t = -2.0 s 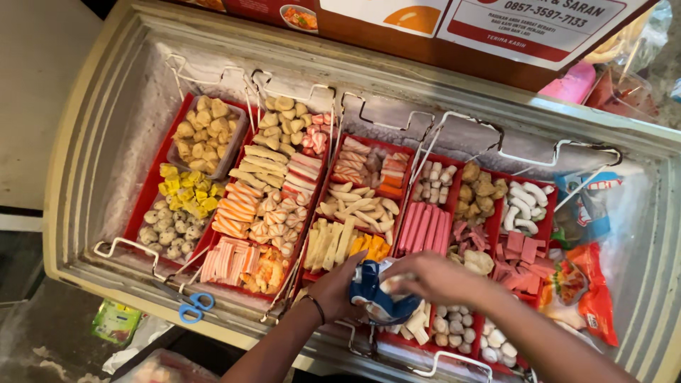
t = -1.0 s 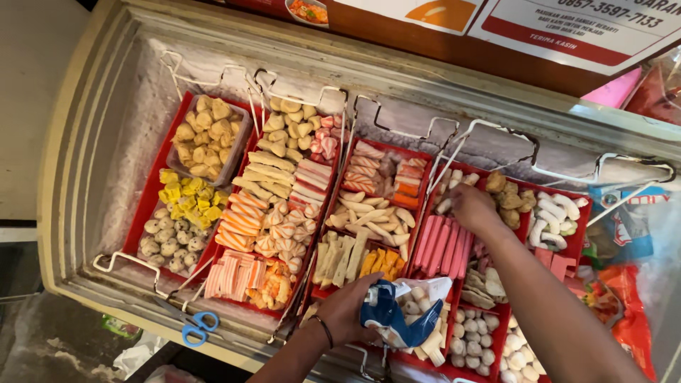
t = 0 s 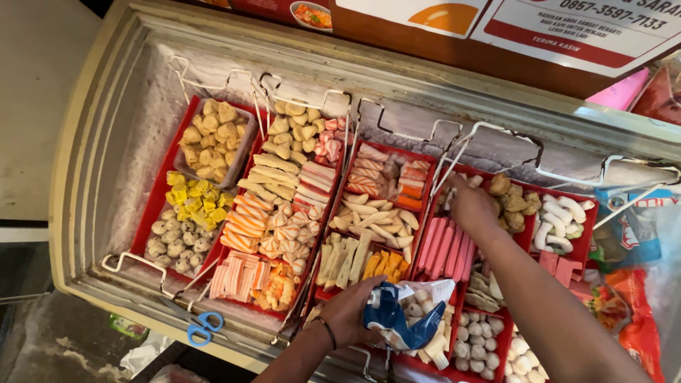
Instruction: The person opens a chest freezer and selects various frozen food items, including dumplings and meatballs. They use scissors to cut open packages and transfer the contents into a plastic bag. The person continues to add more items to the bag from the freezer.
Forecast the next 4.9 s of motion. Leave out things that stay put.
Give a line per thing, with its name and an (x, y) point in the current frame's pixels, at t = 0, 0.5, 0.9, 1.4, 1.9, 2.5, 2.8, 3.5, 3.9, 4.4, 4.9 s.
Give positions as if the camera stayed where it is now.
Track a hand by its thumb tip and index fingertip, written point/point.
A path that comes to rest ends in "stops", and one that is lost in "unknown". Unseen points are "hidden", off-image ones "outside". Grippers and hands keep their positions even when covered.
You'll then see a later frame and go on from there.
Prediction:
blue and white plastic food bag: (408, 313) (405, 313) (387, 314) (389, 319) (388, 317) (401, 318) stops
right hand: (456, 201)/(453, 184) (453, 203)/(457, 204) (406, 316)/(406, 310) (415, 331)/(412, 315) (411, 336)/(409, 321) (475, 215)/(455, 196) (466, 212)/(444, 200) (462, 217)/(445, 208) (464, 213)/(447, 206) (453, 186)/(458, 172) (438, 253)/(435, 275)

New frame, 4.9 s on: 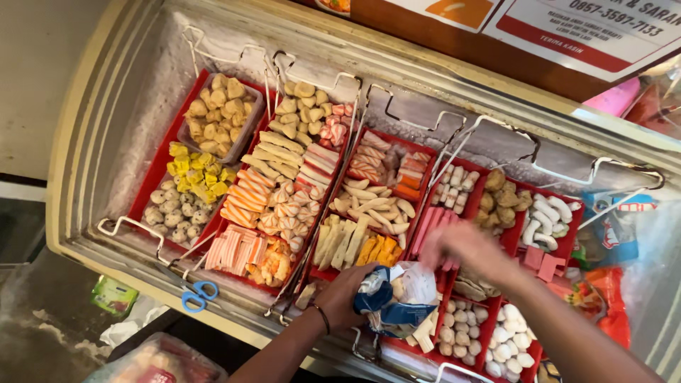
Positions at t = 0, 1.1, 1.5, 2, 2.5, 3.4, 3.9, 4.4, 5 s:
blue and white plastic food bag: (397, 299) (376, 312) (378, 312) (376, 312) (375, 312) (375, 312) (374, 311) (365, 312) (375, 310)
handful of white fish cake rolls: hidden (419, 279) (465, 196) (449, 192) hidden hidden hidden hidden hidden
left hand: (373, 317)/(375, 263) (357, 319)/(353, 304) (354, 322)/(350, 300) (355, 320)/(347, 306) (354, 320)/(347, 307) stops
right hand: (435, 238)/(431, 258) (418, 288)/(403, 273) (466, 207)/(464, 192) (466, 200)/(452, 187) (465, 205)/(447, 192) (462, 202)/(466, 186) (432, 214)/(430, 216) (375, 304)/(367, 288) (464, 209)/(461, 190)

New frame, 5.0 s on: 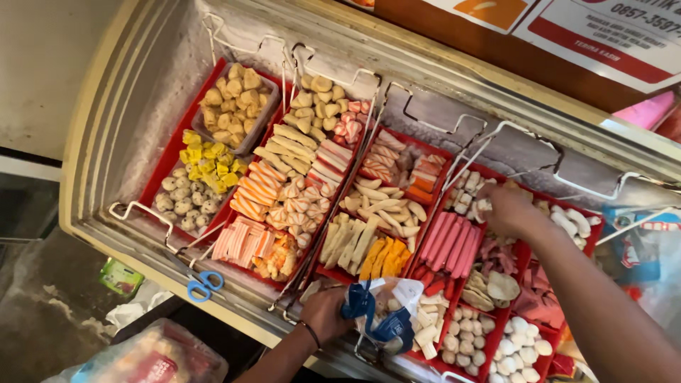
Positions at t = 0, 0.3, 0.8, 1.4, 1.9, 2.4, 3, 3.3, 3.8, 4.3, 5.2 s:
blue and white plastic food bag: (384, 312) (382, 314) (381, 312) (369, 315) (379, 315) (380, 309) (388, 312) (389, 312) (388, 312) (384, 311) (383, 317)
handful of white fish cake rolls: (483, 205) (471, 203) (463, 199) hidden hidden hidden hidden hidden hidden hidden hidden
left hand: (357, 320)/(356, 304) (357, 321)/(357, 303) (357, 321)/(357, 299) (357, 317)/(356, 292) (374, 321)/(374, 284) (367, 323)/(375, 297) (373, 316)/(372, 295) (369, 316)/(372, 292) (370, 317)/(368, 295) (369, 316)/(369, 293) (370, 335)/(375, 292)
right hand: (481, 214)/(480, 195) (471, 210)/(475, 193) (466, 195)/(469, 191) (382, 316)/(374, 305) (384, 318)/(383, 303) (394, 321)/(384, 311) (482, 182)/(486, 174) (494, 190)/(493, 181) (480, 190)/(486, 176) (481, 197)/(476, 195) (389, 332)/(397, 327)

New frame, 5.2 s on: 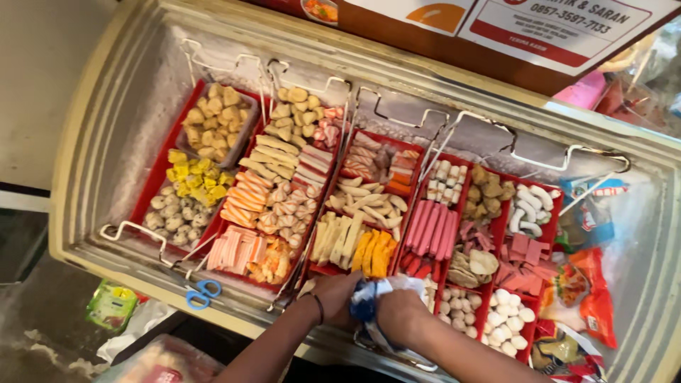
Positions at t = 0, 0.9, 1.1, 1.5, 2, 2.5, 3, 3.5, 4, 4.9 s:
blue and white plastic food bag: (372, 306) (385, 272) (389, 242) (378, 238) (379, 237) (378, 237) (375, 239) (374, 242) (360, 244) (375, 243)
handful of white fish cake rolls: hidden hidden (430, 211) (449, 163) (461, 171) (459, 163) hidden hidden hidden hidden
left hand: (363, 325)/(362, 283) (363, 269)/(365, 261) (352, 249)/(356, 240) (349, 250)/(357, 234) (353, 245)/(359, 225) (354, 243)/(359, 227) (358, 259)/(357, 221) (357, 265)/(356, 218) (359, 257)/(357, 224) (351, 254)/(353, 234)
right hand: (381, 320)/(387, 314) (402, 265)/(393, 265) (427, 212)/(409, 202) (450, 168)/(454, 151) (455, 174)/(468, 169) (447, 168)/(466, 167) (459, 181)/(460, 174) (404, 235)/(384, 226) (385, 250)/(374, 252) (382, 265)/(381, 252)

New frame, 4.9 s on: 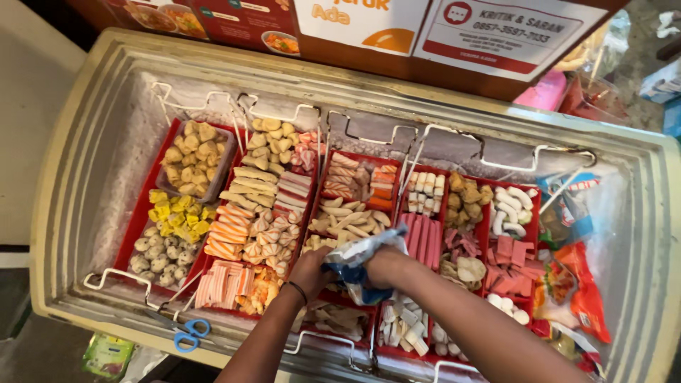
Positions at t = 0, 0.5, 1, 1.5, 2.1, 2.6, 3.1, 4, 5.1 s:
blue and white plastic food bag: (360, 264) (365, 262) (368, 266) (367, 264) (351, 275) (355, 270) (363, 272) (362, 275) (351, 282)
right hand: (369, 285)/(368, 271) (409, 242)/(389, 224) (418, 171)/(421, 158) (411, 222)/(407, 227) (364, 281)/(371, 278) (373, 286)/(371, 285) (445, 202)/(449, 195) (448, 209)/(428, 197) (363, 287)/(364, 282)

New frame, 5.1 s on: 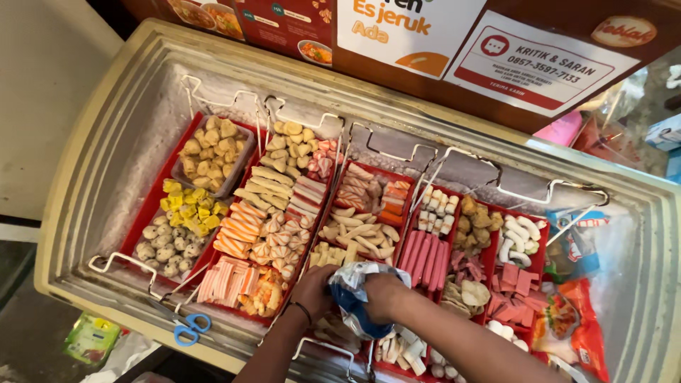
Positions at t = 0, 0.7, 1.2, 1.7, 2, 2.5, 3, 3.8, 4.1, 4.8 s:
blue and white plastic food bag: (359, 297) (363, 298) (373, 290) (372, 292) (371, 292) (372, 292) (359, 291) (353, 301) (356, 299) (363, 299)
handful of white fish cake rolls: hidden hidden (452, 226) (434, 218) (426, 217) (425, 219) hidden hidden hidden hidden
left hand: (340, 296)/(343, 271) (337, 300)/(343, 276) (339, 298)/(344, 272) (334, 296)/(341, 272) (337, 297)/(341, 271) (334, 296)/(341, 271) (331, 299)/(342, 284) (344, 315)/(344, 274) (347, 311)/(346, 283) (341, 312)/(342, 286)
right hand: (370, 303)/(371, 299) (382, 312)/(378, 308) (451, 239)/(445, 231) (451, 222)/(431, 212) (447, 223)/(426, 208) (441, 236)/(421, 221) (367, 305)/(357, 301) (360, 312)/(358, 304) (380, 325)/(362, 305) (439, 224)/(422, 210)

